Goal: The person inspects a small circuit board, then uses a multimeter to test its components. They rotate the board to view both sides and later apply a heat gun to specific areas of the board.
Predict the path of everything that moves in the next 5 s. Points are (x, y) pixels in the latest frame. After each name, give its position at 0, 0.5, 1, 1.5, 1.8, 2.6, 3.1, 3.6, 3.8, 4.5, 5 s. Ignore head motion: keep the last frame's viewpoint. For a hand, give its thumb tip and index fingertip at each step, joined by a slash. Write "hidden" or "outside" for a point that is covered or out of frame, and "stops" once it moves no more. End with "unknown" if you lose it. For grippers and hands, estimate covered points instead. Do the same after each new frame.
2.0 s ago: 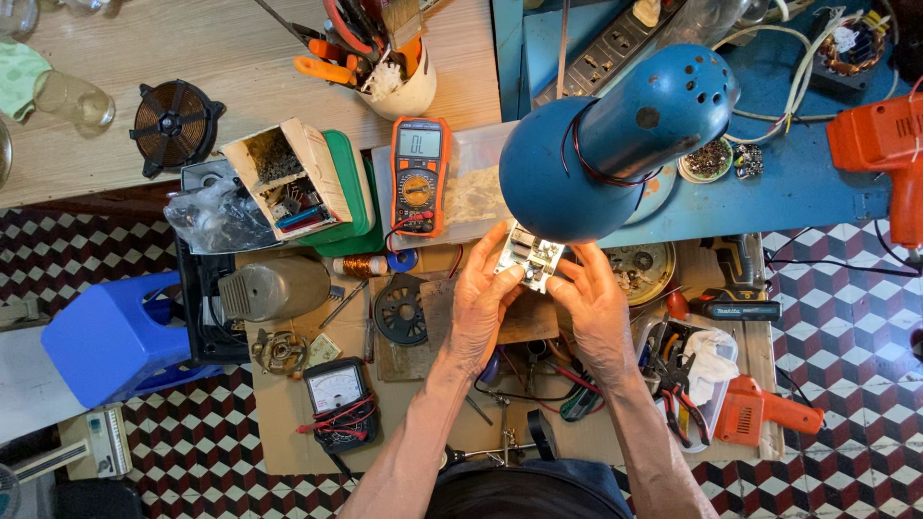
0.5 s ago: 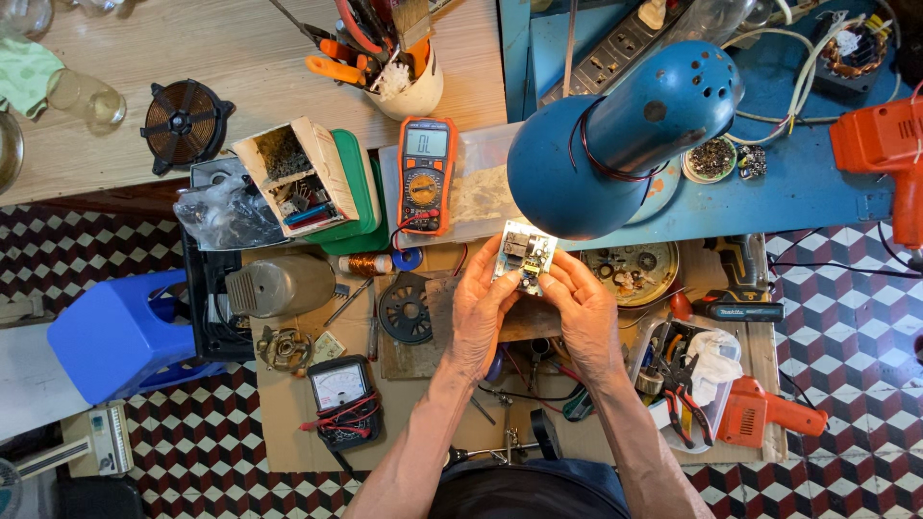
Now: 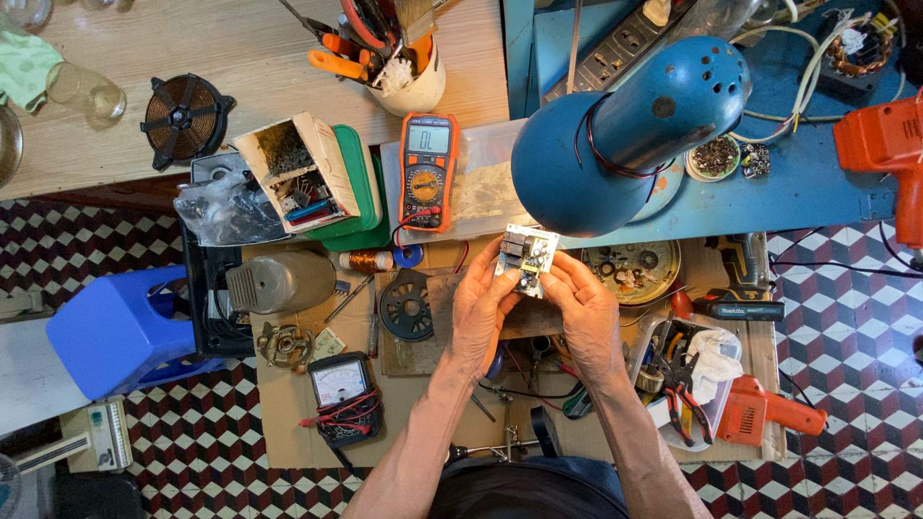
small circuit board: (526, 259) (527, 261) (528, 259) (527, 259) (527, 261) (528, 262) (530, 260) (545, 266) stops
left hand: (513, 273)/(508, 238) (513, 273)/(509, 236) (512, 274)/(509, 233) (515, 276)/(509, 234) (512, 274)/(509, 235) (511, 275)/(507, 240) (513, 273)/(511, 236) (531, 276)/(522, 260) (535, 276)/(526, 264) (542, 277)/(534, 267) (531, 280)/(532, 277)
right hand: (547, 276)/(545, 249) (550, 276)/(545, 249) (551, 278)/(547, 249) (553, 274)/(543, 252) (553, 275)/(545, 254) (553, 277)/(548, 254) (560, 273)/(548, 258) (572, 253)/(563, 243) (576, 246)/(564, 236) stops

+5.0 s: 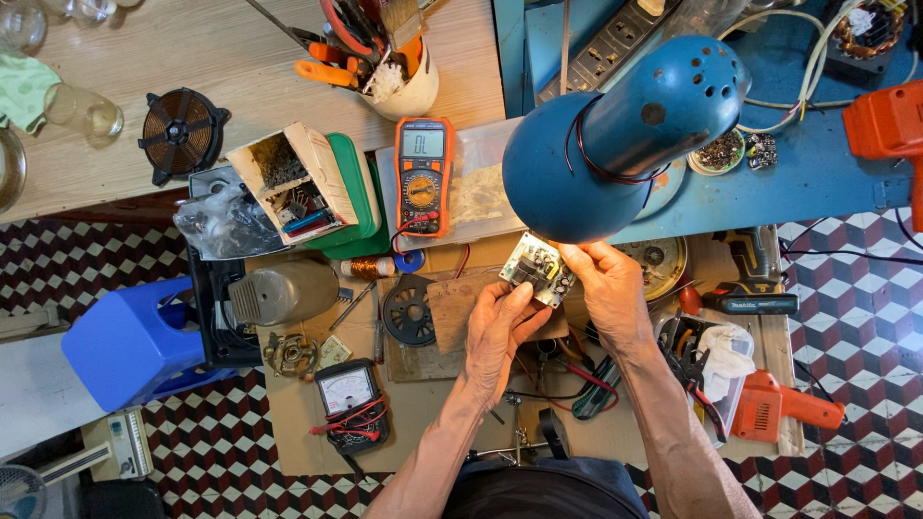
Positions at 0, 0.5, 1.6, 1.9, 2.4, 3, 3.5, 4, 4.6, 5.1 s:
small circuit board: (538, 270) (532, 275) (527, 279) (528, 275) (529, 282) (527, 296) (506, 317) (534, 307) stops
helping-hands magnifier stand: (516, 448) (516, 448) (516, 448) (516, 448) (516, 448) (516, 448) (516, 448) (485, 454) (602, 516) outside
left hand: (523, 289)/(526, 283) (514, 297)/(522, 290) (518, 306)/(510, 280) (512, 296)/(506, 271) (509, 277)/(503, 254) (540, 341)/(514, 308) (500, 355)/(491, 328) (450, 457)/(460, 434) outside/(544, 504) outside
right hand: (568, 247)/(554, 238) (564, 259)/(551, 246) (553, 273)/(550, 262) (555, 276)/(555, 271) (551, 288)/(542, 289) (552, 304)/(543, 310) (543, 337)/(536, 346) (502, 467)/(501, 457) (692, 518)/(674, 500) outside/(780, 502)

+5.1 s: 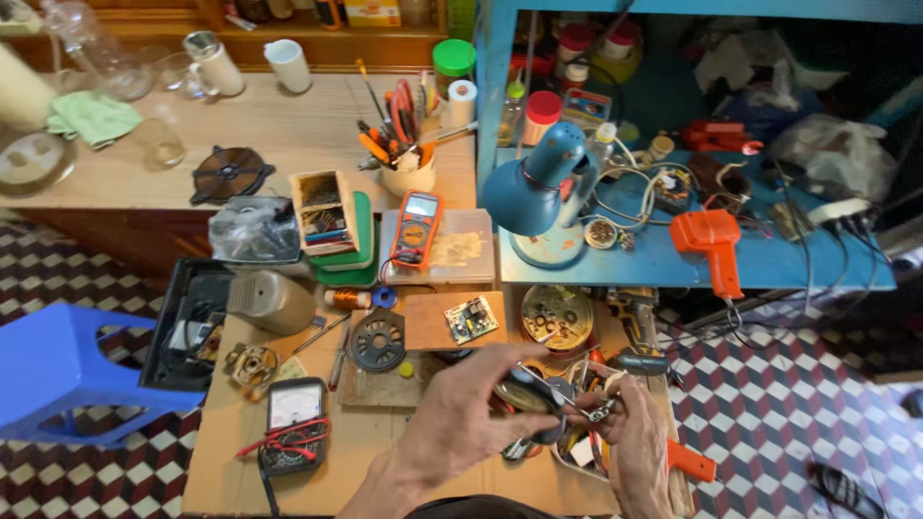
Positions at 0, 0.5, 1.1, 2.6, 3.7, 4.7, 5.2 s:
helping-hands magnifier stand: (560, 404) (390, 290) (402, 183) (465, 206) (427, 208) stops
left hand: (549, 427)/(533, 354) (391, 308)/(402, 292) (427, 192)/(430, 194) (468, 225)/(470, 224) (401, 355)/(413, 354) (373, 297)/(369, 288) (447, 424)/(435, 423)
right hand: (629, 377)/(606, 378) (470, 283)/(468, 265) (580, 443)/(577, 439) (581, 447)/(573, 446) (547, 414)/(541, 416) (515, 419)/(516, 409) (527, 451)/(526, 446)

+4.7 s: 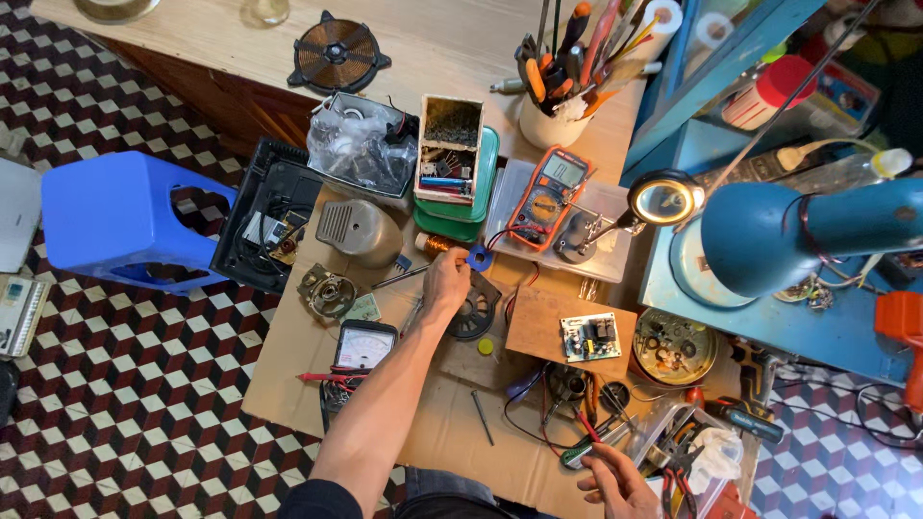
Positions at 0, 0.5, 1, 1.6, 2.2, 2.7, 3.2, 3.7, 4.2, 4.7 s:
small circuit board: (590, 337) (590, 337) (590, 337) (590, 337) (590, 337) (590, 337) (569, 307) (549, 311) (550, 320) (550, 320)
red multimeter probe: (587, 425) (587, 425) (587, 425) (637, 437) (726, 500) (576, 442) (563, 297) (520, 277) (541, 396) (543, 313)
black multimeter probe: hidden (619, 396) (619, 396) (619, 396) (712, 518) (595, 470) (641, 426) (671, 454) (637, 421) (652, 421)
left hand: (467, 262)/(463, 250) (511, 425)/(495, 415) (552, 425)/(549, 435) (548, 435)/(565, 450) (501, 435)/(514, 458) (585, 440)/(584, 460) (590, 331)/(580, 294) (559, 294)/(527, 279) (550, 389)/(566, 363) (567, 346)/(575, 321)
right hand: (596, 457)/(596, 442) (601, 498)/(597, 486) outside/(590, 517) (626, 445)/(614, 441) (724, 478)/(695, 453) (571, 452)/(549, 467) (634, 425)/(624, 412) (693, 430)/(687, 394) (655, 440)/(653, 386) (631, 437)/(646, 418)

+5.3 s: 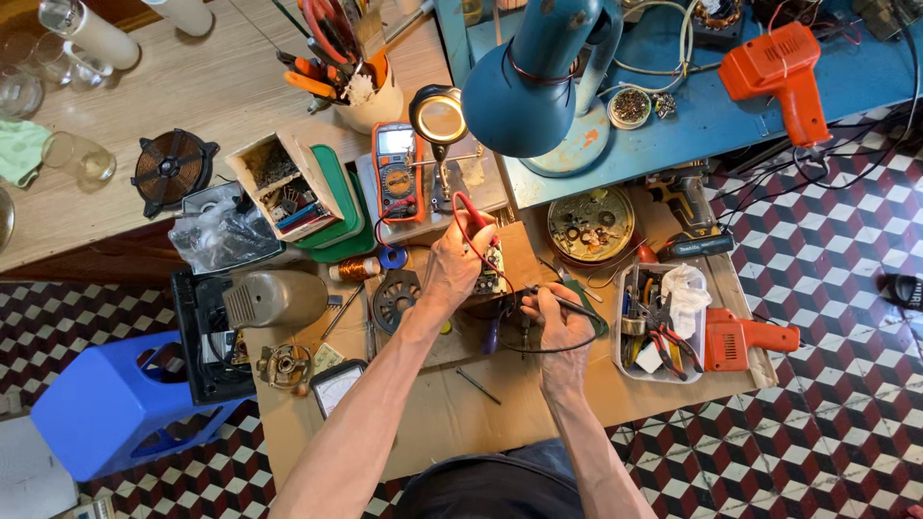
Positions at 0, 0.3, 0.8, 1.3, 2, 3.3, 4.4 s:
red multimeter probe: (473, 215) (467, 220) (470, 228) (478, 225) (477, 225) (473, 230) (465, 239)
black multimeter probe: (565, 303) (560, 267) (555, 250) (548, 249) (541, 248) (536, 242) (543, 253)
left hand: (490, 230)/(486, 223) (483, 230)/(479, 224) (485, 242)/(489, 226) (490, 234)/(489, 225) (488, 234)/(483, 228) (487, 234)/(480, 229) (479, 240)/(468, 241)
right hand: (547, 293)/(542, 287) (543, 257)/(538, 253) (532, 240)/(527, 240) (529, 239)/(525, 243) (521, 238)/(523, 242) (518, 241)/(520, 244) (521, 252)/(518, 252)

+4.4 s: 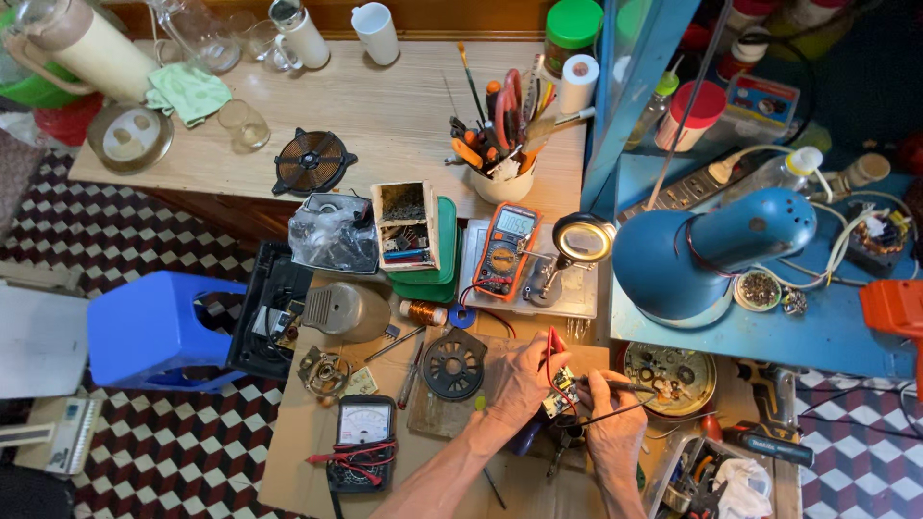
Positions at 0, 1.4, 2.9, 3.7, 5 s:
red multimeter probe: (552, 346) (565, 354) (549, 387) (583, 418) (581, 422)
black multimeter probe: (617, 385) (634, 392) (629, 409) (625, 401) (621, 396)
left hand: (566, 355)/(554, 349) (574, 362)/(564, 356) (567, 398)/(575, 382) (586, 424)/(599, 399) (578, 426)/(599, 397)
right hand: (597, 376)/(592, 372) (613, 380)/(608, 376) (613, 393)/(608, 388) (612, 387)/(607, 383) (605, 385)/(600, 381)

